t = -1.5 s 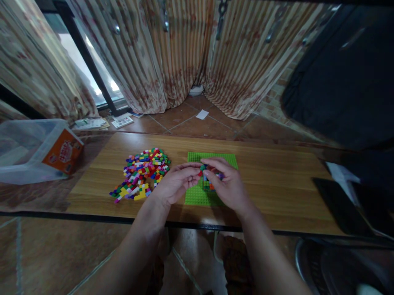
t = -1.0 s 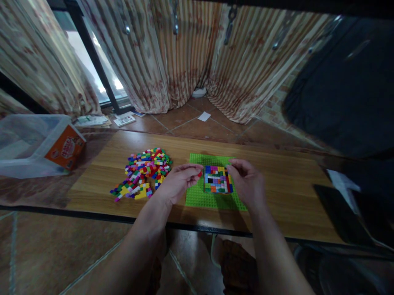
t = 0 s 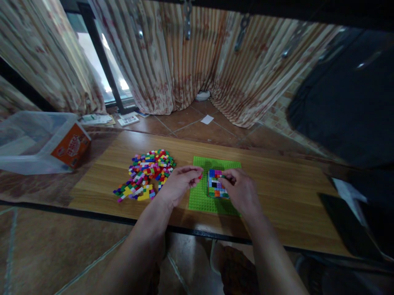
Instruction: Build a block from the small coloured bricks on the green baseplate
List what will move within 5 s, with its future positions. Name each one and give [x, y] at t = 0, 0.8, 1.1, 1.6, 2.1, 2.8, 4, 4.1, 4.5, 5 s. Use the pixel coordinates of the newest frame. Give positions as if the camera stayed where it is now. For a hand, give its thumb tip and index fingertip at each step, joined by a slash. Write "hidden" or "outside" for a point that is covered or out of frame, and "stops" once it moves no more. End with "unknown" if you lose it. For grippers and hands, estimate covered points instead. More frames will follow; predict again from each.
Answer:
left hand: [204, 172]/[203, 172] [203, 170]/[203, 172] [204, 169]/[203, 172] [205, 170]/[203, 172] [204, 169]/[202, 171] [203, 169]/[201, 173] [217, 179]/[222, 181] [218, 178]/[222, 181] [217, 177]/[221, 181] [216, 177]/[214, 172]
right hand: [221, 177]/[221, 178] [222, 177]/[219, 176] [222, 177]/[219, 176] [222, 178]/[220, 177] [220, 176]/[221, 176] [224, 173]/[226, 175] [234, 173]/[229, 178] [235, 173]/[230, 178] [234, 174]/[229, 178] [230, 177]/[227, 180]

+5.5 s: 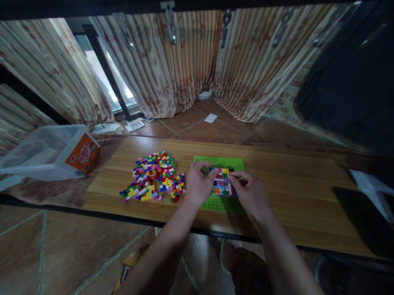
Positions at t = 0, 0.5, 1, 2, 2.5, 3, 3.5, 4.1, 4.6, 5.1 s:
left hand: [213, 170]/[211, 166] [175, 177]/[181, 177] [180, 191]/[187, 193] [212, 178]/[216, 179] [212, 177]/[214, 178] [213, 172]/[213, 178] [213, 173]/[211, 177] [212, 171]/[211, 177] [173, 175]/[179, 177] [176, 178]/[184, 178]

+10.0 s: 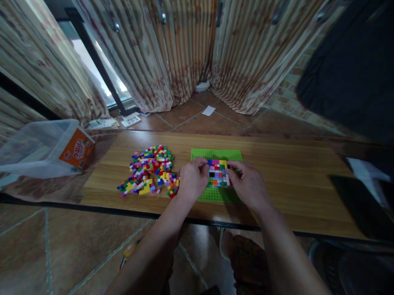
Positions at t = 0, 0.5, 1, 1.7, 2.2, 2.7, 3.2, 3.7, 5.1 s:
small pink brick: hidden hidden hidden hidden [167, 183] [201, 171] [206, 168] [209, 169] hidden
left hand: [206, 167]/[210, 165] [210, 166]/[209, 165] [208, 164]/[209, 165] [157, 194]/[157, 193] [166, 185]/[166, 189] [202, 173]/[205, 173] [206, 169]/[209, 171] [211, 168]/[208, 169] [174, 160]/[175, 161]
right hand: [228, 169]/[225, 164] [228, 169]/[225, 164] [228, 170]/[226, 165] [227, 170]/[226, 166] [227, 169]/[226, 165] [228, 169]/[225, 164] [228, 169]/[225, 164] [228, 169]/[225, 164] [176, 198]/[173, 195]

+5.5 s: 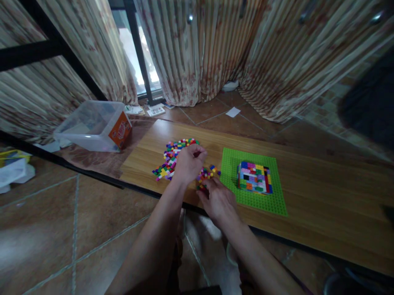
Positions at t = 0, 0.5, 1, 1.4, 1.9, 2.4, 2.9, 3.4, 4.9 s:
small red brick: hidden hidden hidden [226, 169] [232, 168] [258, 167] [242, 171] [242, 170] hidden
small yellow brick: hidden hidden hidden hidden hidden [224, 167] [224, 168] hidden [239, 171]
left hand: [205, 154]/[207, 158] [206, 157]/[208, 161] [225, 173]/[225, 176] [227, 170]/[228, 171] [236, 171]/[232, 171] [225, 164]/[225, 166] [225, 165]/[225, 166] [223, 165]/[224, 166] [242, 170]/[240, 173]
right hand: [201, 191]/[199, 185] [204, 184]/[202, 183] [220, 174]/[219, 172] [229, 170]/[227, 169] [234, 168]/[231, 171] [263, 168]/[259, 169] [246, 170]/[243, 172] [244, 169]/[241, 173] [243, 172]/[237, 170]

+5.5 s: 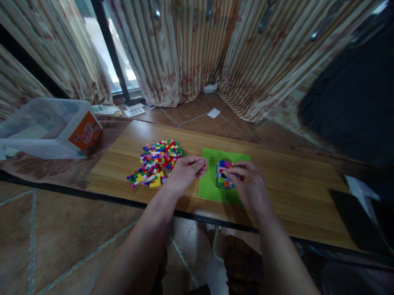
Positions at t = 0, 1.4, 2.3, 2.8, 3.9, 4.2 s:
small red brick: [204, 167] [205, 166] [219, 167] [234, 166] [229, 170] [227, 169]
left hand: [209, 161]/[208, 165] [204, 166]/[209, 164] [218, 169]/[219, 163] [209, 167]/[213, 162] stops
right hand: [227, 172]/[224, 173] [226, 168]/[225, 170] [223, 168]/[221, 169] [237, 167]/[233, 169] [231, 168]/[229, 173] [230, 165]/[232, 169]

